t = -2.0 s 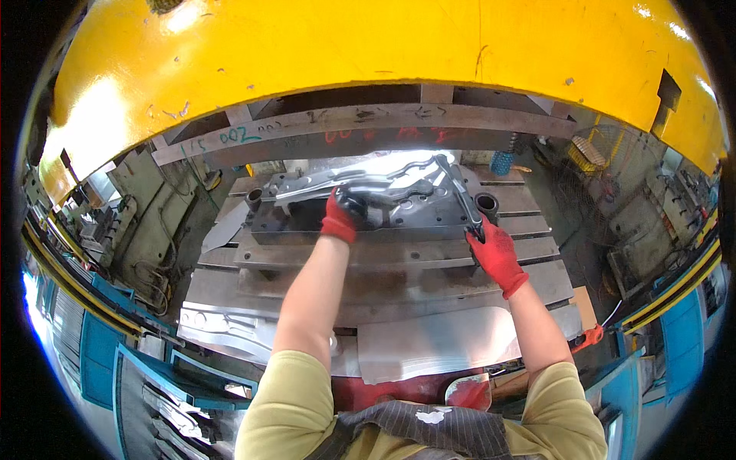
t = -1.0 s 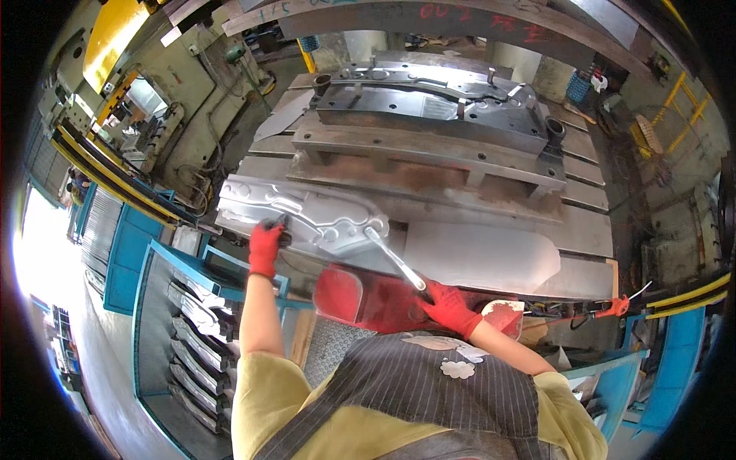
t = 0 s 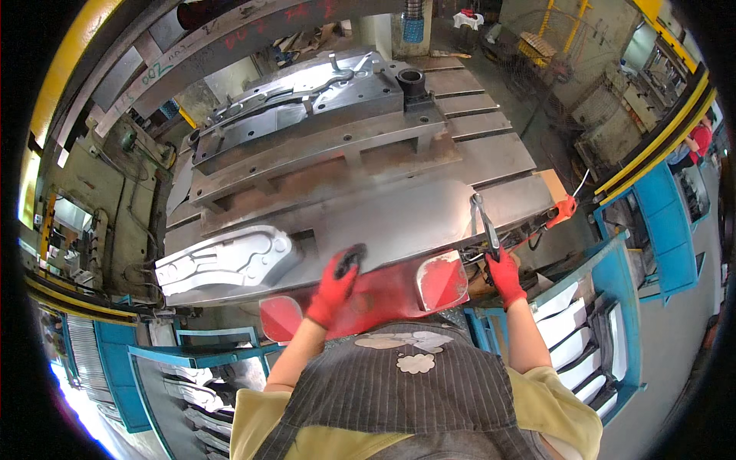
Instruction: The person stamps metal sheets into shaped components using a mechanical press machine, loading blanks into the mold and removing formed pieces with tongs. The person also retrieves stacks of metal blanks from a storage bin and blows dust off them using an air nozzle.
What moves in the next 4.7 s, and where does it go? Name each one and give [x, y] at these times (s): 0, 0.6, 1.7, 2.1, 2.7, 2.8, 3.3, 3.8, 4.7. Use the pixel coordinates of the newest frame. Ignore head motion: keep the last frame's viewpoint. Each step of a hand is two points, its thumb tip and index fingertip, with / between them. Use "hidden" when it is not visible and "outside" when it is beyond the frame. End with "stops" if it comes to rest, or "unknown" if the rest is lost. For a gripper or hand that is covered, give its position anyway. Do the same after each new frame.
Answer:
metal tongs: [486, 224] [498, 223] [394, 84] [378, 127] [487, 272] hidden hidden hidden [471, 159]
metal sheet: [397, 224] [390, 200] [294, 90] [302, 92] [282, 95] stops
left hand: [356, 268]/[349, 248] [351, 223]/[360, 218] [259, 107]/[269, 109] [249, 121]/[245, 129] [231, 325]/[232, 322] [259, 327]/[265, 322] unknown
right hand: [486, 257]/[496, 248] [497, 263]/[506, 250] [405, 110]/[403, 115] [383, 172]/[376, 167] [491, 276]/[493, 274] [488, 268]/[489, 266] [412, 210]/[410, 209] [395, 194]/[392, 196] [467, 195]/[469, 195]

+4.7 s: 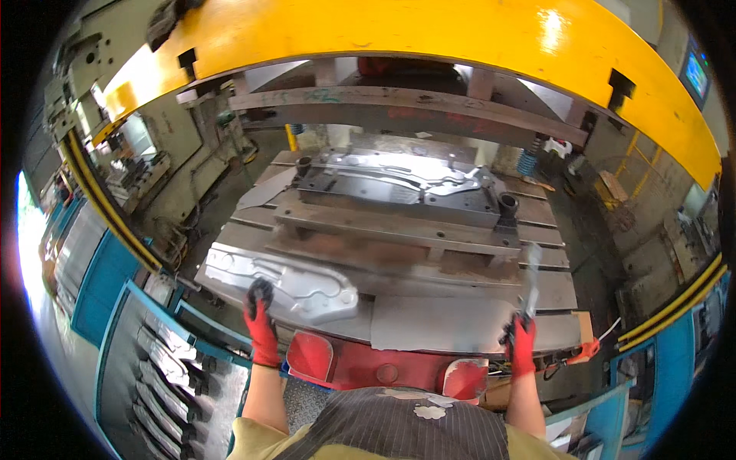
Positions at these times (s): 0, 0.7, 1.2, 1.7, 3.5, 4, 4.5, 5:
metal tongs: [531, 287] [482, 206] [491, 204] [403, 316] [529, 326] [515, 301] [485, 205] [499, 255]
metal sheet: [403, 172] [404, 173] [404, 170] [295, 263] [277, 281] stops
metal sheet: [443, 323] [443, 323] [443, 323] [443, 323] [460, 307] [416, 238] [398, 166] [416, 177]
left hand: [263, 298]/[263, 286] [364, 229]/[381, 223] [390, 164]/[397, 167] [277, 268]/[279, 263] [420, 320]/[433, 325] [367, 252]/[380, 244] [361, 169]/[366, 173] [379, 184]/[372, 186]
right hand: [517, 317]/[518, 317] [478, 235]/[485, 226] [488, 238]/[496, 222] [422, 350]/[421, 329] [515, 363]/[528, 350] [502, 338]/[509, 328] [479, 228]/[482, 227] [491, 295]/[488, 286]

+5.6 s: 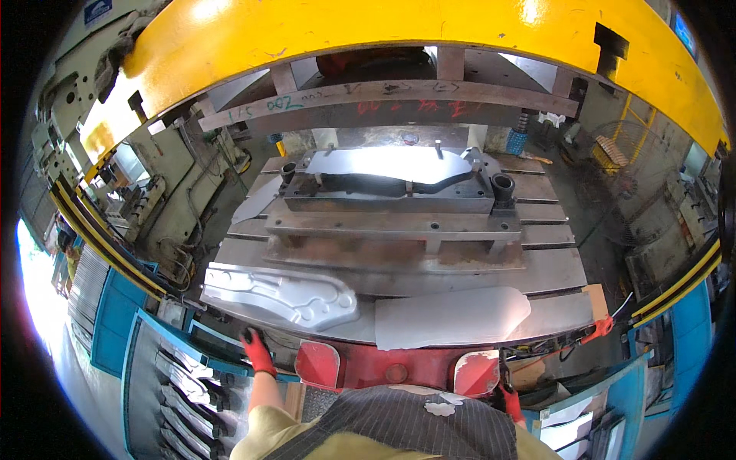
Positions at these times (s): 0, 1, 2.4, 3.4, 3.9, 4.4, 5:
metal tongs: [504, 370] [495, 365] [477, 191] [395, 316] [366, 333] [485, 330] [542, 326]
metal sheet: [389, 164] hidden [397, 165] [292, 259] [282, 296] [291, 294] [270, 295]
metal sheet: [451, 319] [451, 319] [451, 319] [451, 319] [451, 319] [451, 319] [463, 308]
left hand: [262, 330]/[256, 327] [333, 328]/[332, 314] [344, 212]/[360, 206] [274, 268]/[276, 269] [275, 279]/[261, 268] [317, 286]/[309, 265] [426, 328]/[441, 336]
right hand: [503, 391]/[505, 392] [480, 380]/[480, 383] [477, 224]/[485, 212] [418, 350]/[418, 326] [391, 367]/[389, 340] [481, 362]/[482, 357] [531, 362]/[545, 348]

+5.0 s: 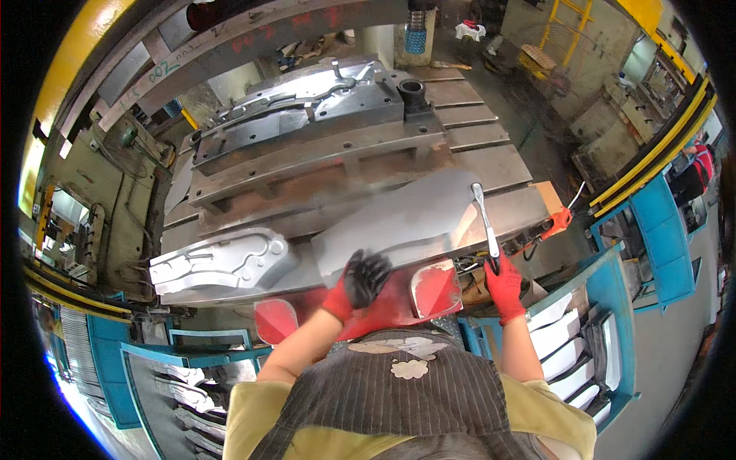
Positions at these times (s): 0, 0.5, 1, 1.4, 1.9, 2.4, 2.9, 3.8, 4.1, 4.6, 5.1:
metal tongs: [486, 224] [474, 224] [389, 102] [353, 114] [474, 227] hidden hidden [522, 264] [433, 151] [377, 103] [378, 94]
metal sheet: [397, 224] [346, 179] [278, 96] [264, 112] [288, 101] [288, 101] [288, 101] [288, 101] [288, 101] [292, 101] [280, 94]
left hand: [366, 256]/[385, 260] [301, 216]/[314, 203] [239, 119]/[247, 118] [231, 137]/[235, 142] [236, 180]/[234, 171] [270, 329]/[276, 325] [278, 338]/[275, 333] [225, 335]/[218, 332] [225, 241]/[217, 227] [256, 158]/[277, 148] [264, 104]/[270, 105]
right hand: [487, 265]/[498, 247] [470, 263]/[474, 257] [394, 134]/[400, 131] [370, 147]/[368, 148] [467, 262]/[471, 255] [458, 289]/[459, 292] [453, 292]/[455, 292] [510, 273]/[505, 273] [439, 189]/[441, 186] [385, 134]/[392, 124] [392, 133]/[398, 114]

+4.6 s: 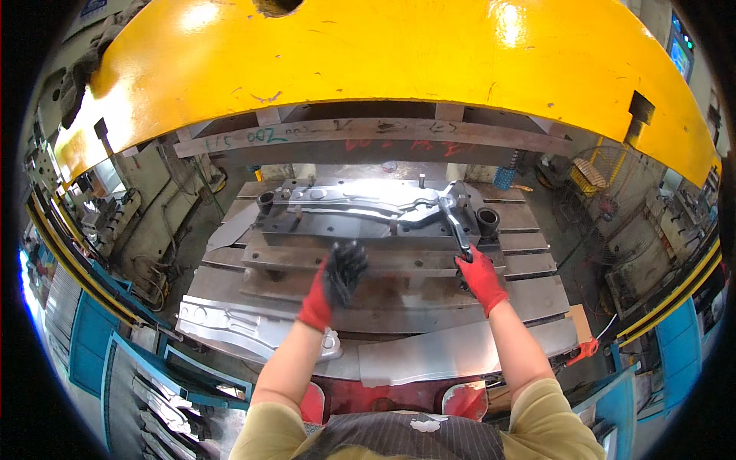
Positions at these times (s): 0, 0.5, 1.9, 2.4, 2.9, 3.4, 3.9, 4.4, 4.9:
metal tongs: [457, 228] [464, 224] [466, 351] [517, 371] [510, 364] [529, 343] [522, 329] [459, 227] [440, 268]
metal sheet: [374, 200] [366, 191] [261, 331] stops
metal sheet: [429, 354] [429, 354] [429, 354] [429, 354] [429, 354] [453, 331] [418, 278] [360, 195] [378, 197]
left hand: [332, 251]/[354, 247] [349, 198]/[356, 201] [273, 317]/[262, 296] [403, 390]/[408, 372] [396, 385]/[399, 376] [409, 355]/[428, 357] [371, 308]/[373, 297] [326, 205]/[329, 209] [346, 207]/[334, 207]
right hand: [458, 260]/[464, 250] [468, 266]/[476, 247] [466, 392]/[472, 385] [510, 392]/[510, 392] [500, 391]/[509, 384] [522, 383]/[537, 361] [512, 368]/[520, 360] [460, 256]/[465, 251] [449, 309]/[446, 306]

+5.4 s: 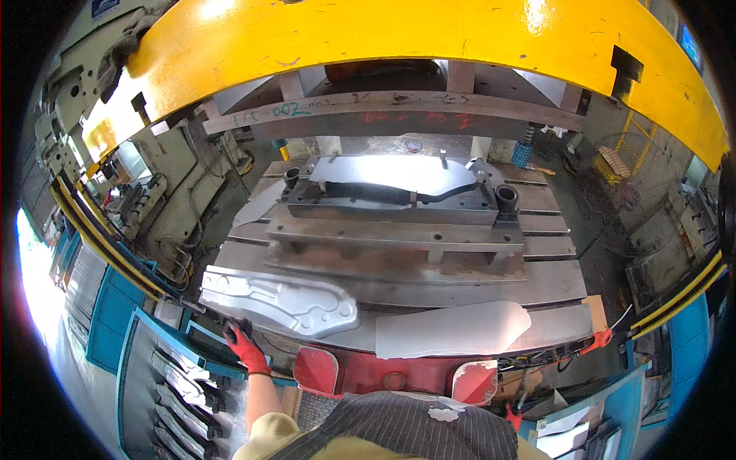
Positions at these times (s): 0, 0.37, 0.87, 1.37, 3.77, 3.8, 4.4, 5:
metal tongs: [521, 397] hidden hidden hidden [363, 337] [365, 336] [525, 346] [538, 337]
metal sheet: [393, 174] [393, 174] [393, 174] hidden [280, 303] stops
metal sheet: [452, 330] [452, 330] [452, 330] [452, 330] [452, 330] [452, 330] [452, 330] [464, 312]
left hand: [232, 335]/[230, 326] [295, 382]/[297, 374] [297, 381]/[300, 376] [303, 382]/[306, 373] [265, 294]/[252, 287] [267, 288]/[253, 275] [346, 314]/[343, 289] [428, 326]/[436, 326]
right hand: [504, 392]/[508, 388] [487, 391]/[489, 390] [484, 385]/[488, 382] [487, 384]/[484, 383] [390, 372]/[388, 347] [389, 372]/[389, 348] [513, 374]/[521, 368] [527, 374]/[544, 356]

